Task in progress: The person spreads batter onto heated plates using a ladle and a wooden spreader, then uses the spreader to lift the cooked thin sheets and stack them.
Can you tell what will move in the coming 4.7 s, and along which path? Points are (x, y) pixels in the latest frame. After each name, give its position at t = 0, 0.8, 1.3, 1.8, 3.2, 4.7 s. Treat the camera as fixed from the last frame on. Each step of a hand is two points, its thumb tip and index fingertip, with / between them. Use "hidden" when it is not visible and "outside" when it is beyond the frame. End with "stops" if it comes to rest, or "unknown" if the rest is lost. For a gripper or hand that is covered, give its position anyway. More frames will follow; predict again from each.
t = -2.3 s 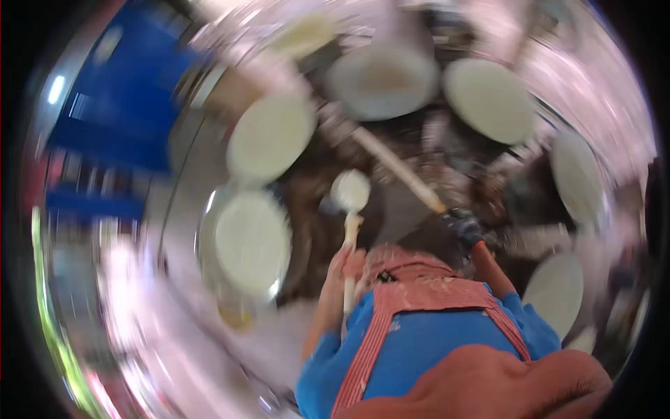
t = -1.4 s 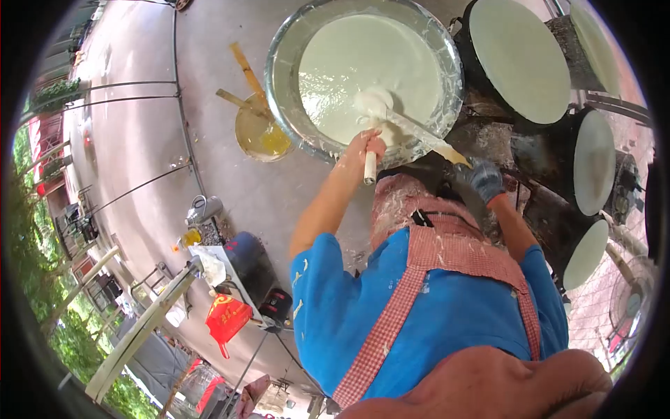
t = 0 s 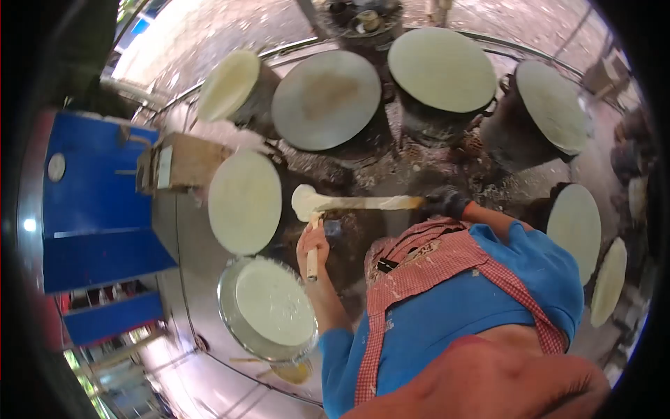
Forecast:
metal ladle with wooden handle: (313, 224) (291, 88) (277, 144) (282, 171) (311, 219) (314, 252)
long flat wooden spreader: (372, 203) (344, 49) (335, 76) (331, 85) (331, 89) (415, 105)
left hand: (308, 226)/(317, 216) (297, 103)/(286, 88) (289, 163)/(276, 149) (295, 193)/(280, 178) (331, 230)/(309, 225) (329, 263)/(312, 254)
right hand: (426, 207)/(427, 197) (379, 91)/(377, 85) (360, 89)/(362, 88) (349, 105)/(350, 105) (356, 70)/(355, 74) (461, 110)/(459, 111)

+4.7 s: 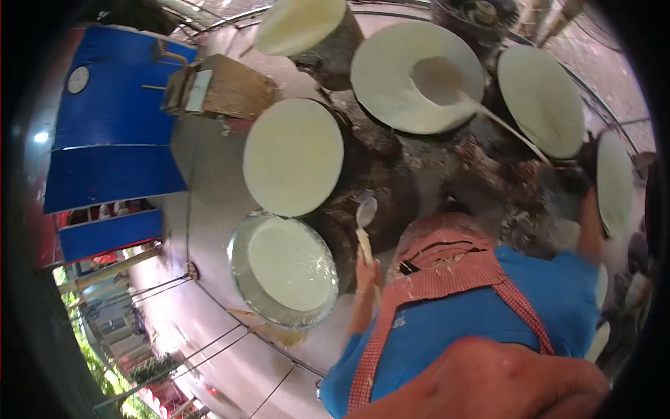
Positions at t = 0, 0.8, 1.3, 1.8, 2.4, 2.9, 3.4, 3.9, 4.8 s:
metal ladle with wooden handle: (363, 240) (346, 267) (371, 245) (404, 226) (372, 236) (367, 212) (389, 128) (408, 181) (544, 258)
long flat wooden spreader: (510, 128) (439, 146) (473, 100) (455, 46) (434, 106) (454, 93) (476, 122) (449, 150) (584, 223)
left hand: (376, 256)/(360, 240) (353, 297)/(355, 303) (375, 276)/(373, 286) (407, 250)/(405, 261) (372, 255)/(371, 265) (368, 229)/(365, 238) (403, 129)/(401, 137) (402, 190)/(401, 204) (535, 258)/(533, 264)
right hand: (550, 159)/(547, 157) (456, 178)/(456, 174) (489, 141)/(490, 135) (476, 68)/(478, 69) (457, 142)/(457, 139) (484, 116)/(481, 106) (495, 155)/(495, 146) (483, 216)/(484, 204) (571, 278)/(577, 273)

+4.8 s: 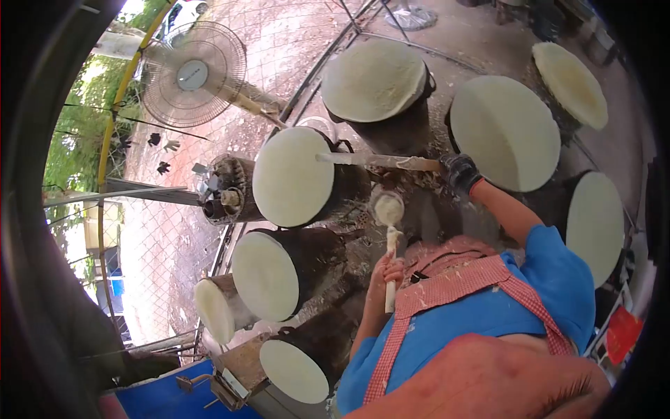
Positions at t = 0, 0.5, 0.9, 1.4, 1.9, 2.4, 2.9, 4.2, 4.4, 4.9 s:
metal ladle with wooden handle: (392, 239) (372, 199) (371, 177) (420, 171) (441, 174) (409, 214) (401, 360) outside hidden outside
long flat wooden spreader: (382, 161) (351, 129) (467, 66) (578, 31) (610, 138) (577, 72) (346, 260) outside outside (311, 392)
thin round pancake sheet: (374, 81) (373, 79) (375, 36) (520, 12) (570, 87) stops
left hand: (388, 252)/(390, 258) (370, 207)/(364, 216) (370, 185)/(370, 187) (411, 184)/(408, 190) (434, 187)/(431, 197) (405, 228)/(407, 237) (412, 363)/(415, 361) outside outside outside
right hand: (445, 172)/(441, 160) (398, 105)/(393, 102) (408, 17)/(402, 13) (559, 32)/(556, 34) (591, 124)/(589, 127) (570, 113)/(574, 116) (381, 226)/(374, 222) outside outside (350, 368)/(346, 359)

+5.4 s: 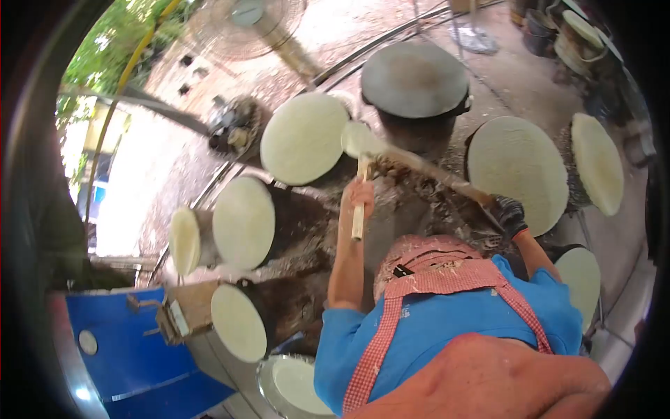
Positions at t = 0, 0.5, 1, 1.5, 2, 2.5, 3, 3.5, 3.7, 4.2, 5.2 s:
metal ladle with wooden handle: (363, 171) (401, 66) (362, 29) (343, 106) (343, 103) (345, 107) (328, 124) (323, 134) (323, 137) (306, 159) (283, 161)
long flat wooden spreader: (434, 173) (446, 85) (452, 83) (401, 71) (440, 69) (415, 65) (403, 80) (406, 93) (409, 77) (475, 142) (429, 110)
left hand: (358, 178)/(357, 185) (403, 75)/(400, 61) (365, 53)/(361, 34) (336, 132)/(337, 115) (340, 127)/(339, 107) (341, 131)/(340, 111) (335, 143)/(323, 128) (331, 155)/(317, 142) (331, 158)/(316, 146) (305, 182)/(299, 164) (275, 185)/(278, 200)
right hand: (486, 209)/(494, 201) (467, 119)/(469, 113) (448, 100)/(450, 100) (426, 103)/(430, 100) (450, 95)/(449, 90) (451, 80)/(448, 80) (448, 87)/(444, 87) (454, 87)/(451, 88) (448, 78)/(446, 81) (506, 159)/(506, 158) (424, 143)/(427, 142)

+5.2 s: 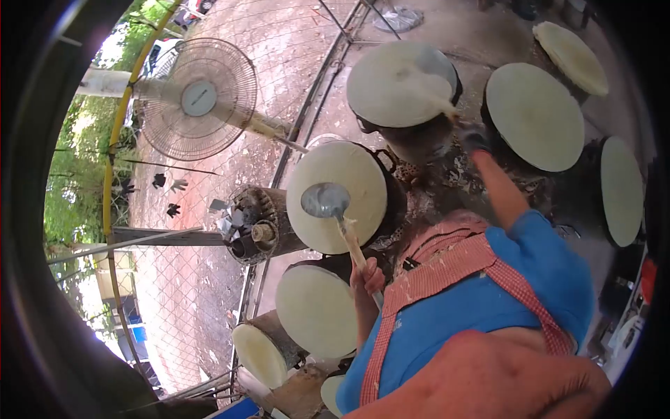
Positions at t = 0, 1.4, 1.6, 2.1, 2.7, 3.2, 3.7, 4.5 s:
metal ladle with wooden handle: (348, 233) (360, 211) (359, 206) (362, 151) (385, 155) (434, 189) (517, 240) (475, 274)
long flat wooden spreader: (440, 103) (426, 104) (443, 83) (441, 120) (423, 115) (463, 153) (598, 198) (519, 174)
left hand: (356, 261)/(367, 275) (363, 227)/(363, 237) (361, 224)/(363, 221) (361, 158)/(362, 165) (394, 157)/(397, 168) (435, 199)/(432, 213) (510, 244)/(510, 256) (473, 277)/(474, 285)
right hand: (454, 136)/(455, 134) (455, 128)/(455, 123) (461, 105)/(459, 99) (469, 104)/(469, 100) (478, 157)/(477, 148) (506, 207)/(510, 190) (598, 249)/(602, 245) (565, 163)/(559, 154)

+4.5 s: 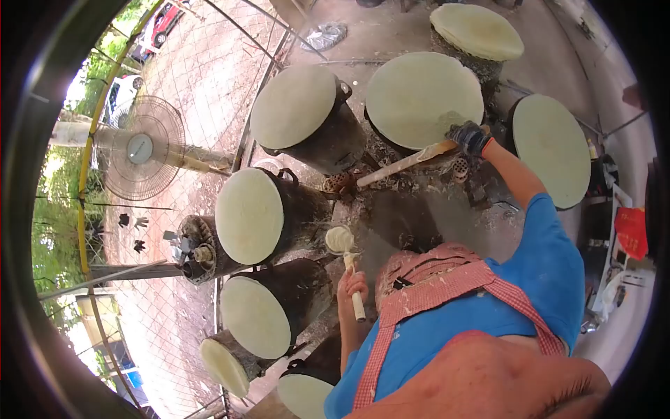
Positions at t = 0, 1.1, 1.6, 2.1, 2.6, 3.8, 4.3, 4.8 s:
metal ladle with wooden handle: (350, 264) (374, 187) (388, 149) (369, 202) (375, 297) outside hidden outside
long flat wooden spreader: (406, 163) outside (532, 32) (417, 95) (344, 149) (419, 398) outside (380, 418)
thin round pancake sheet: (424, 100) (465, 7) (474, 31) (474, 31) (474, 31) hidden hidden hidden
left hand: (349, 268)/(349, 275) (370, 195)/(376, 193) (384, 159)/(394, 148) (371, 215)/(376, 204) (384, 302)/(384, 296) outside unknown
right hand: (460, 139)/(450, 132) outside/(505, 4) (522, 49)/(522, 56) (454, 95)/(453, 92) (393, 134)/(390, 136) (424, 384)/(416, 378) outside (402, 393)/(400, 387)

